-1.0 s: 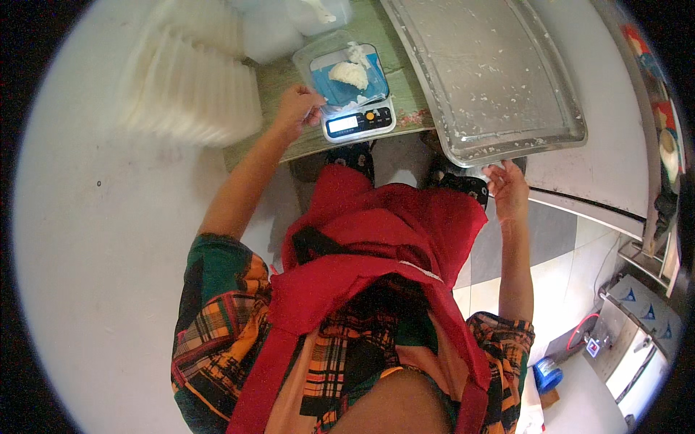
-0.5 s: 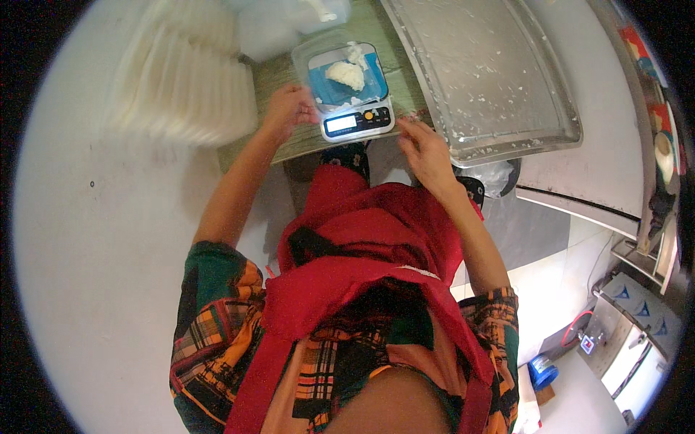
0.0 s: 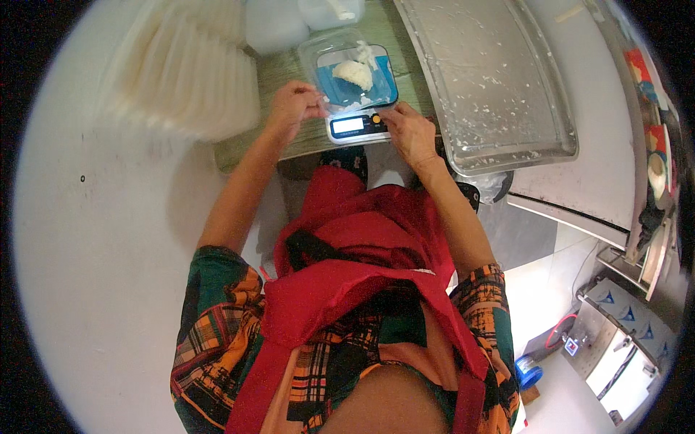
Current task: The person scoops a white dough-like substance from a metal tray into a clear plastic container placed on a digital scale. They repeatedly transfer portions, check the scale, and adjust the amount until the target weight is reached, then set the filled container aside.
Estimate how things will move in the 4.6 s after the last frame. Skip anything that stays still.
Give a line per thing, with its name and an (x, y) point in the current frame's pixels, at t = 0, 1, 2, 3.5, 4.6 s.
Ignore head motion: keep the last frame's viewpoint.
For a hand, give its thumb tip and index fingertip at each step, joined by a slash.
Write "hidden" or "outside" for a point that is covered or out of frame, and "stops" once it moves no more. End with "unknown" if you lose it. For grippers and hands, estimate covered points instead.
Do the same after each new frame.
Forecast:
right hand: (389, 122)/(381, 116) (375, 119)/(377, 115) (381, 101)/(388, 99) (416, 117)/(413, 98) (407, 123)/(399, 95)

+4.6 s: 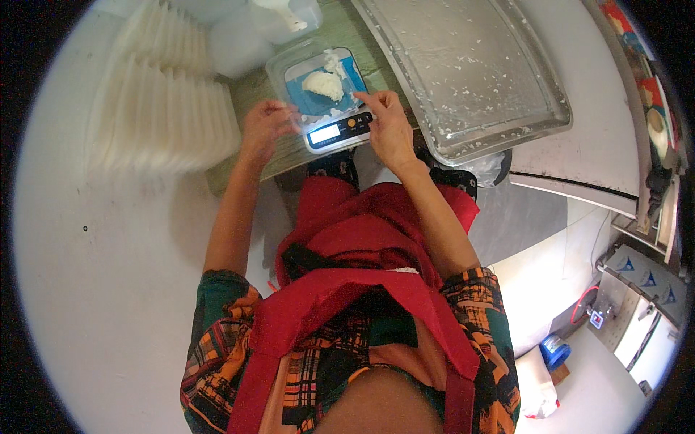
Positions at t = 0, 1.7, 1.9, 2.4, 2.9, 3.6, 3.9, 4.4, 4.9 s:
left hand: (287, 109)/(285, 106) (288, 109)/(286, 107) (289, 109)/(286, 108) (292, 104)/(289, 102) (292, 103)/(292, 100) (295, 101)/(293, 100) (298, 100)/(298, 98) (283, 98)/(286, 94) (295, 102)/(306, 106)
right hand: (377, 122)/(361, 94) (377, 132)/(355, 102) (367, 134)/(355, 105) (385, 144)/(372, 118) (376, 162)/(365, 143) (354, 153)/(356, 142) (347, 152)/(353, 143) (380, 177)/(371, 163) (390, 176)/(384, 158)

